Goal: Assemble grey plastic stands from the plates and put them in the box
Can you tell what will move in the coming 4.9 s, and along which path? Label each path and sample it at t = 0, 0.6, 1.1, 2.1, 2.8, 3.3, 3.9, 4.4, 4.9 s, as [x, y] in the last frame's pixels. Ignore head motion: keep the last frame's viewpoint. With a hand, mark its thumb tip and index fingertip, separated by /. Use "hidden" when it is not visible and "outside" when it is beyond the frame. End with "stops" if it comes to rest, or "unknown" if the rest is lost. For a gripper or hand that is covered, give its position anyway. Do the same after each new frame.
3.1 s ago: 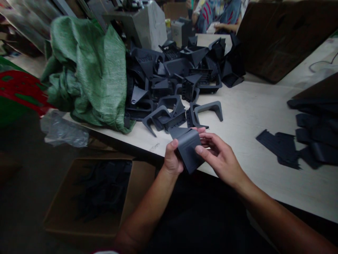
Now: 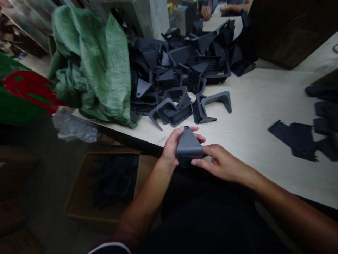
grey ribbed U-shaped stand bracket: [187, 140] [187, 145] [182, 144] [192, 155] [202, 134] [194, 142] [170, 155] [120, 164] hidden
grey cover plate with keyhole: [190, 156] [197, 155] [192, 156] [201, 159] [197, 150] [199, 153] [182, 165] [123, 166] hidden
left hand: [184, 127]/[196, 131] [182, 132]/[186, 132] [178, 135]/[180, 133] [183, 141]/[182, 151] [178, 137]/[189, 141] [191, 134]/[195, 134] [167, 143]/[171, 146] [111, 154]/[108, 155] [174, 125]/[169, 121]
right hand: [193, 163]/[193, 162] [190, 160]/[190, 145] [200, 151]/[191, 151] [198, 145]/[201, 153] [204, 147]/[196, 145] [197, 154]/[193, 155] [191, 159]/[186, 164] [208, 130]/[207, 124] [204, 122]/[205, 117]

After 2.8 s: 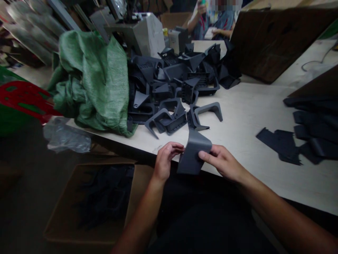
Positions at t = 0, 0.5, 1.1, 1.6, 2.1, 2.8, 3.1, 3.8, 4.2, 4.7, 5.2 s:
grey ribbed U-shaped stand bracket: [195, 141] [188, 149] [166, 162] [115, 174] hidden hidden hidden hidden hidden hidden hidden
grey cover plate with keyhole: [191, 157] [193, 160] [177, 172] [118, 177] hidden hidden hidden hidden hidden hidden hidden
grey ribbed U-shaped stand bracket: [193, 119] [193, 119] [193, 119] [193, 119] [193, 121] [191, 133] [194, 143] [181, 156] [179, 155] [179, 159] [183, 173]
grey cover plate with keyhole: [277, 145] [277, 145] [277, 145] [277, 145] [277, 145] [277, 145] [277, 145] [269, 138] [281, 125] [233, 147] [226, 151]
left hand: [173, 144]/[184, 148] [185, 141]/[189, 141] [163, 151]/[167, 154] [106, 163]/[102, 164] [170, 133]/[165, 130] [184, 134]/[187, 132] [188, 136]/[196, 134] [177, 141]/[189, 137] [170, 148]/[184, 143] [158, 139]/[188, 137] [168, 150]/[194, 155]
right hand: [197, 154]/[190, 152] [191, 160]/[188, 162] [186, 166]/[182, 171] [202, 137]/[200, 132] [198, 130]/[199, 126] [200, 148]/[197, 143] [201, 164]/[198, 149] [264, 143]/[267, 135] [285, 127]/[273, 127] [233, 145]/[237, 135] [224, 158]/[224, 145]

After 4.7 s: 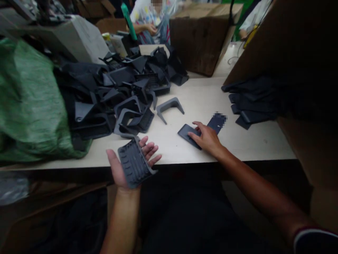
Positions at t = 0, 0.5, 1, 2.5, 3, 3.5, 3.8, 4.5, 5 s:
grey ribbed U-shaped stand bracket: [135, 163] [138, 175] [148, 173] [168, 177] [165, 188] [159, 183] [163, 180] [166, 183] [163, 171]
grey cover plate with keyhole: [190, 135] [182, 140] [160, 165] [178, 183] [173, 187] [172, 184] [178, 180] [170, 180] [165, 164]
left hand: [105, 150]/[143, 138] [118, 158]/[153, 154] [128, 159]/[151, 149] [161, 168]/[173, 155] [158, 163]/[162, 169] [151, 155]/[155, 161] [153, 158]/[159, 159] [161, 169]/[156, 177] [152, 169]/[151, 172]
right hand: [189, 134]/[191, 124] [181, 147]/[180, 136] [162, 180]/[159, 157] [177, 176]/[173, 174] [173, 193]/[170, 176] [180, 184]/[176, 178] [184, 171]/[185, 176] [166, 164]/[175, 168] [169, 164]/[164, 166]

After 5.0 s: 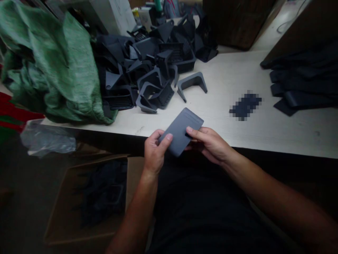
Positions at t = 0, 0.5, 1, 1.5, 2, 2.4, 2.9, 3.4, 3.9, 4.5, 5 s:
grey ribbed U-shaped stand bracket: [180, 134] [175, 145] [174, 145] [171, 146] [168, 142] [160, 131] [165, 130] [171, 139] [162, 128] [155, 128] [149, 125]
grey cover plate with keyhole: [182, 132] [181, 154] [181, 153] [179, 154] [176, 150] [170, 142] [175, 135] [176, 142] [164, 125] [159, 137] [153, 132]
left hand: [168, 134]/[167, 139] [176, 130]/[179, 127] [174, 129]/[173, 129] [169, 129]/[168, 129] [164, 127]/[164, 126] [160, 119]/[160, 118] [161, 118]/[163, 116] [162, 124]/[163, 135] [149, 133]/[152, 136] [149, 117]/[156, 119] [142, 114]/[148, 115]
right hand: [186, 129]/[181, 135] [179, 162]/[179, 157] [177, 159]/[179, 155] [168, 168]/[173, 142] [164, 166]/[169, 138] [171, 142]/[170, 143] [171, 121]/[173, 133] [168, 125]/[176, 134] [172, 118]/[173, 128] [156, 141]/[159, 140] [148, 138]/[152, 131]

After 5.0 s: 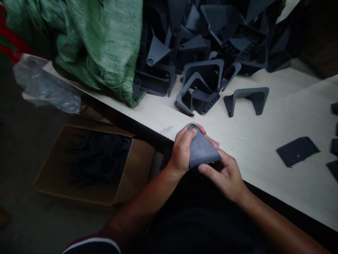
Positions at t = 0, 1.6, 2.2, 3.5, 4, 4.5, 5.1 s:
grey ribbed U-shaped stand bracket: [200, 146] [112, 162] hidden hidden hidden hidden hidden
grey cover plate with keyhole: [205, 160] [121, 163] hidden hidden hidden hidden hidden
grey ribbed U-shaped stand bracket: [248, 95] [248, 95] [248, 95] [248, 95] [248, 95] [244, 98] [221, 108]
left hand: [196, 128]/[202, 132] [101, 156]/[105, 159] [147, 170]/[150, 171] unknown
right hand: [197, 165]/[198, 152] [199, 136]/[196, 133] [196, 136]/[196, 134] [186, 113]/[193, 92] [223, 101]/[233, 82] [235, 114]/[230, 112] [233, 129]/[224, 125]

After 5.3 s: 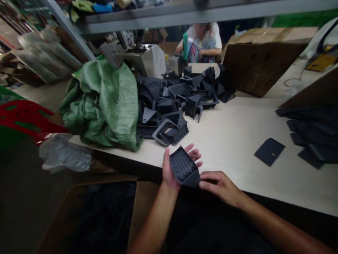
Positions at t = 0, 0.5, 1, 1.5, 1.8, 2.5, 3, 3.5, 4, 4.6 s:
grey ribbed U-shaped stand bracket: [184, 167] [174, 173] [179, 178] [185, 173] [185, 168] [180, 166] [180, 160] [183, 173] [183, 169] [184, 170]
grey cover plate with keyhole: [269, 151] [267, 146] [235, 148] [231, 149] [200, 161] [190, 166] [194, 174] [192, 182] [190, 177] [190, 176]
left hand: [168, 147]/[189, 147] [187, 164]/[190, 160] [170, 155]/[194, 161] [168, 154]/[188, 153] [170, 153]/[186, 151] [173, 153]/[186, 151] [185, 160]/[198, 151] [175, 151]/[178, 156] [176, 146]/[178, 150] [173, 146]/[175, 151]
right hand: [198, 180]/[192, 178] [256, 156]/[259, 153] [251, 148]/[253, 153] [232, 158]/[230, 146] [203, 175]/[201, 155] [188, 182]/[186, 162] [193, 161]/[191, 161] [190, 181]/[189, 174] [187, 185]/[190, 175] [185, 185]/[189, 172]

